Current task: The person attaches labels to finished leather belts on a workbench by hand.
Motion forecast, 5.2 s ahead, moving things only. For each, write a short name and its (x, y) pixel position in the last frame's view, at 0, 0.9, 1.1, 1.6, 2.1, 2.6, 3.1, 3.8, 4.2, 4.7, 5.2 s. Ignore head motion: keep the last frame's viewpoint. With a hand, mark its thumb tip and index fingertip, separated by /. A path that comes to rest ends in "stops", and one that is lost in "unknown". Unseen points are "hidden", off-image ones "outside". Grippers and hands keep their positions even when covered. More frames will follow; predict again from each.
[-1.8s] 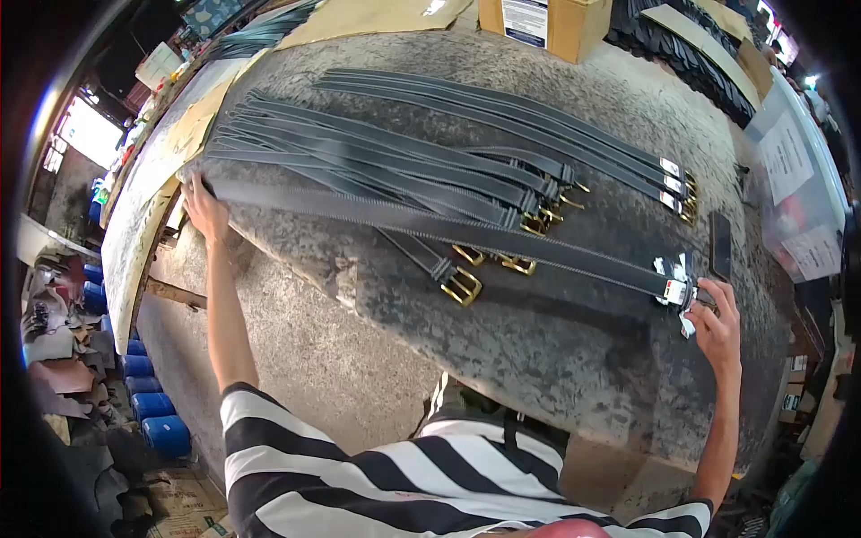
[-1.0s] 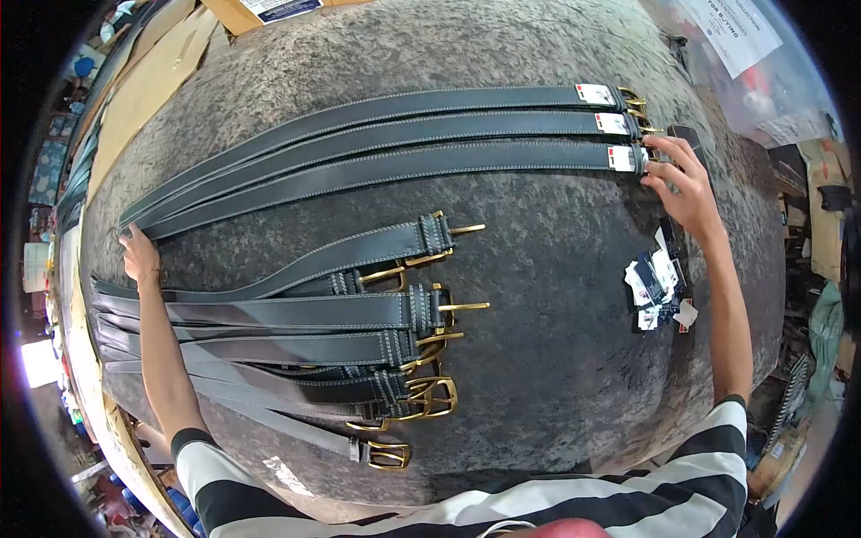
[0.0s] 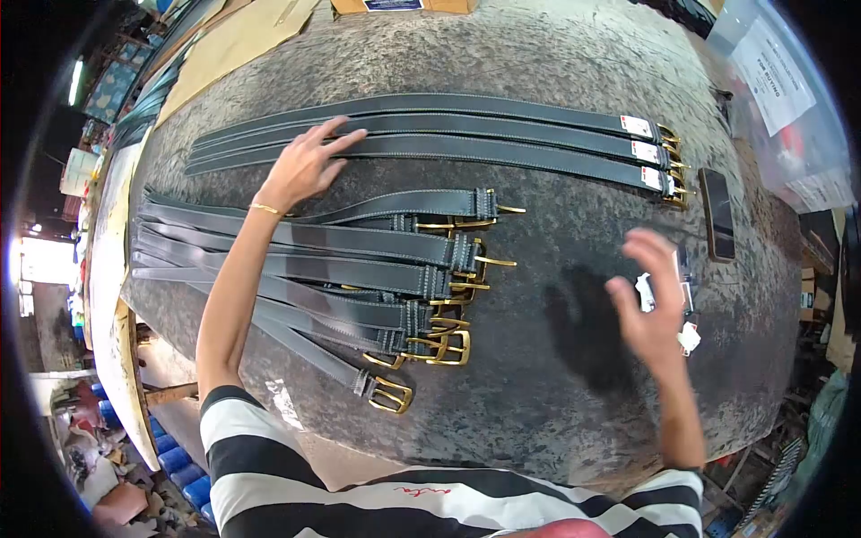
dark leather belt with gold buckle: (410, 147) (446, 143) (446, 139) (409, 119) stops
dark leather belt with gold buckle: (316, 219) (316, 219) (316, 219) (316, 219) (316, 219) (295, 214) (269, 220) (269, 256) (273, 247) (283, 330) (283, 330)
left hand: (336, 160)/(357, 128) (520, 171)/(544, 90) (510, 170)/(549, 102) (519, 168)/(546, 93) (393, 283)/(376, 250) (385, 292)/(371, 259) (385, 295)/(370, 263) (381, 290)/(367, 261) (379, 290)/(368, 261) (381, 300)/(369, 308) (399, 339)/(374, 314)
right hand: (613, 282)/(628, 246) (555, 306)/(554, 293) (548, 307)/(547, 294) (548, 304)/(543, 291) (541, 287)/(537, 279) (484, 207)/(478, 161) (490, 219)/(478, 200) (516, 241)/(526, 243) (514, 245)/(512, 230) (533, 325)/(542, 316) (457, 372)/(457, 353)

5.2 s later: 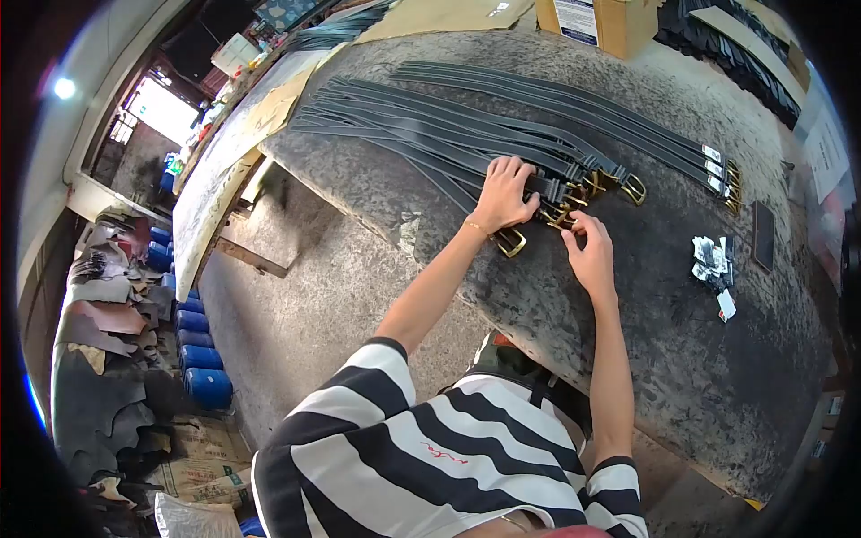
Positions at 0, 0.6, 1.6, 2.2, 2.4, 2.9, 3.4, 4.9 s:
dark leather belt with gold buckle: (451, 126) (454, 121) (437, 196) (453, 225) (463, 231) (461, 246) (460, 252) (467, 250)
left hand: (538, 196)/(531, 172) (557, 173)/(546, 152) (555, 263)/(524, 261) (501, 243)/(501, 230) (418, 183)/(414, 171) (399, 189)/(387, 182) unknown
right hand: (566, 233)/(572, 215) (582, 219)/(596, 204) (548, 308)/(562, 290) (633, 395)/(632, 386) (639, 401)/(636, 391) (617, 409)/(632, 393) (614, 416)/(624, 402) (540, 343)/(551, 318)

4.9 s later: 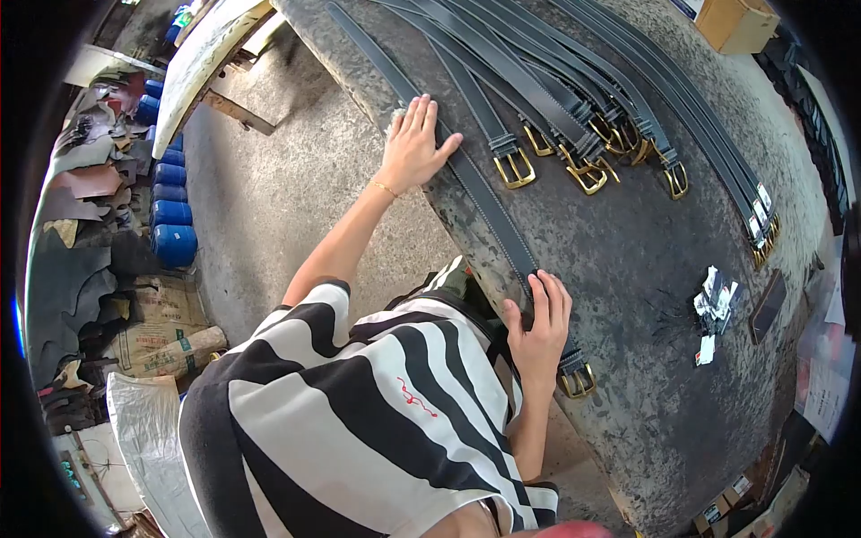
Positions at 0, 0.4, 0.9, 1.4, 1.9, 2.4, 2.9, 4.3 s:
left hand: (457, 138)/(429, 101) (420, 79)/(392, 62) (400, 53)/(375, 43) (402, 51)/(373, 40) unknown
right hand: (510, 302)/(532, 279) (512, 303)/(531, 283) (513, 302)/(527, 287) (519, 326)/(526, 309) (561, 370)/(570, 353) (569, 368)/(574, 349) stops

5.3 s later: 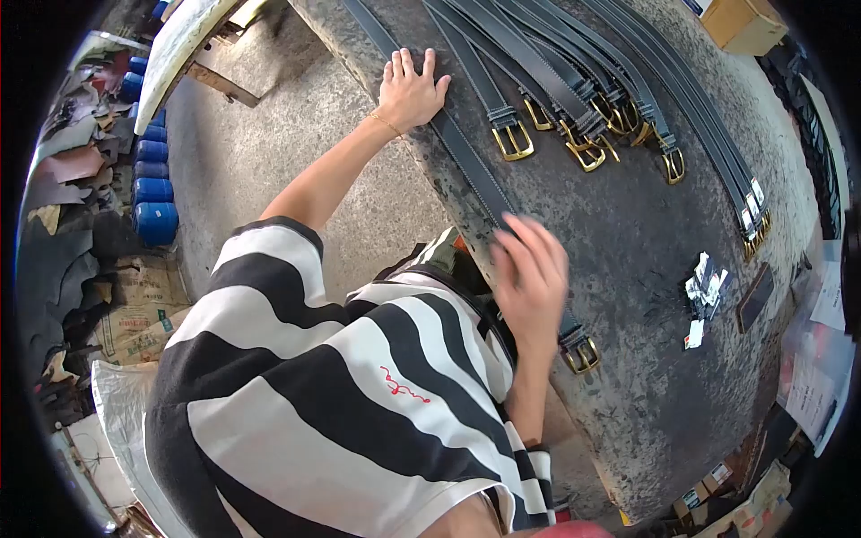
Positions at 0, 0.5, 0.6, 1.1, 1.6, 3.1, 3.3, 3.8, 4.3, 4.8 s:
left hand: (446, 79)/(424, 50) (447, 80)/(433, 49) (448, 80)/(434, 49) (446, 79)/(436, 48) (448, 79)/(436, 48) (421, 38)/(388, 22) (414, 17)/(378, 8) (413, 16)/outside (415, 13)/outside (448, 103)/(446, 72)
right hand: (499, 251)/(504, 237) (432, 201)/(450, 157) (439, 214)/(459, 168) (490, 295)/(507, 250) (514, 351)/(542, 312) (521, 321)/(562, 299) (519, 317)/(562, 297) (510, 330)/(558, 303) (537, 323)/(567, 301) (560, 322)/(574, 316)

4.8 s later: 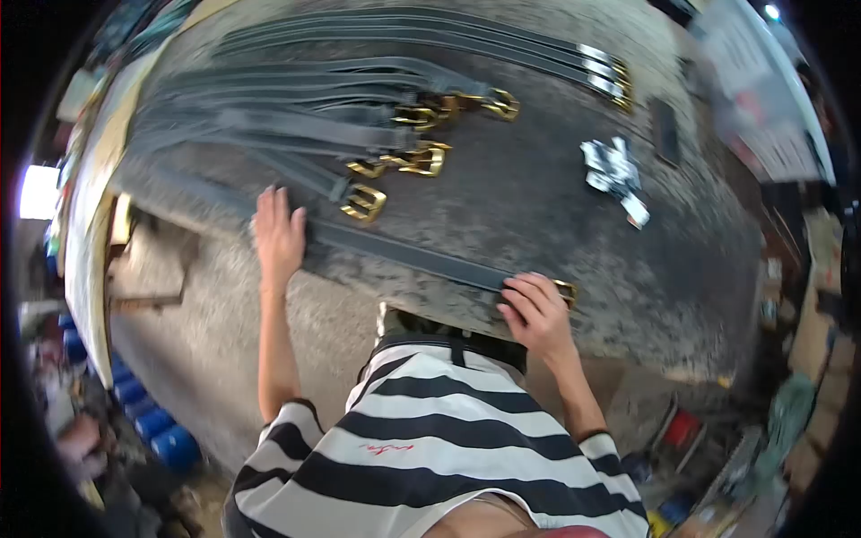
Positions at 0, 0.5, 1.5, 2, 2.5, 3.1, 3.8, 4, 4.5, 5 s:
dark leather belt with gold buckle: (352, 238) (352, 238) (352, 238) (352, 238) (352, 238) (352, 238) (365, 242) stops
small white and navy label: (635, 210) (635, 210) (647, 252) (642, 262) hidden hidden hidden hidden hidden hidden
left hand: (299, 212)/(280, 189) (306, 216)/(280, 194) (335, 225)/(299, 206) (552, 313)/(555, 300) (558, 329)/(574, 314) (522, 277)/(529, 300) (483, 281)/(484, 272) (489, 287)/(490, 277) (518, 300)/(519, 292) (527, 299)/(528, 290)
right hand: (503, 306)/(509, 294) (546, 288)/(549, 285) (630, 273)/(633, 268) (613, 276)/(618, 275) (590, 311)/(597, 299) (592, 302)/(588, 300) (533, 310)/(546, 298) (544, 321)/(573, 293) (548, 312)/(577, 294) (542, 316)/(555, 304)

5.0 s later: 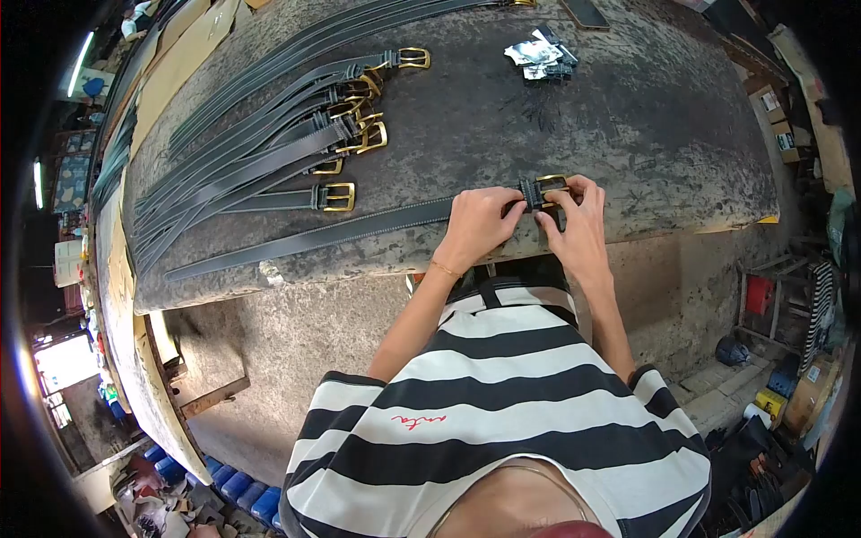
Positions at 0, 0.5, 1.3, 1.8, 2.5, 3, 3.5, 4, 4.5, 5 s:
small white and navy label: hidden hidden hidden hidden (489, 195) (510, 196) (512, 201) stops
left hand: (521, 204)/(519, 196) (524, 204)/(523, 189) (528, 197)/(540, 170) (527, 196)/(536, 168) (504, 201)/(513, 168) (499, 207)/(500, 195) (502, 192)/(502, 183) (514, 203)/(512, 198) stops
right hand: (546, 215)/(551, 198) (556, 204)/(554, 191) (554, 188)/(549, 173) (552, 174)/(572, 140) (556, 207)/(554, 190) (543, 223)/(537, 221) (548, 207)/(548, 201) (538, 202)/(535, 192) (534, 202)/(530, 180) (531, 207)/(527, 181)

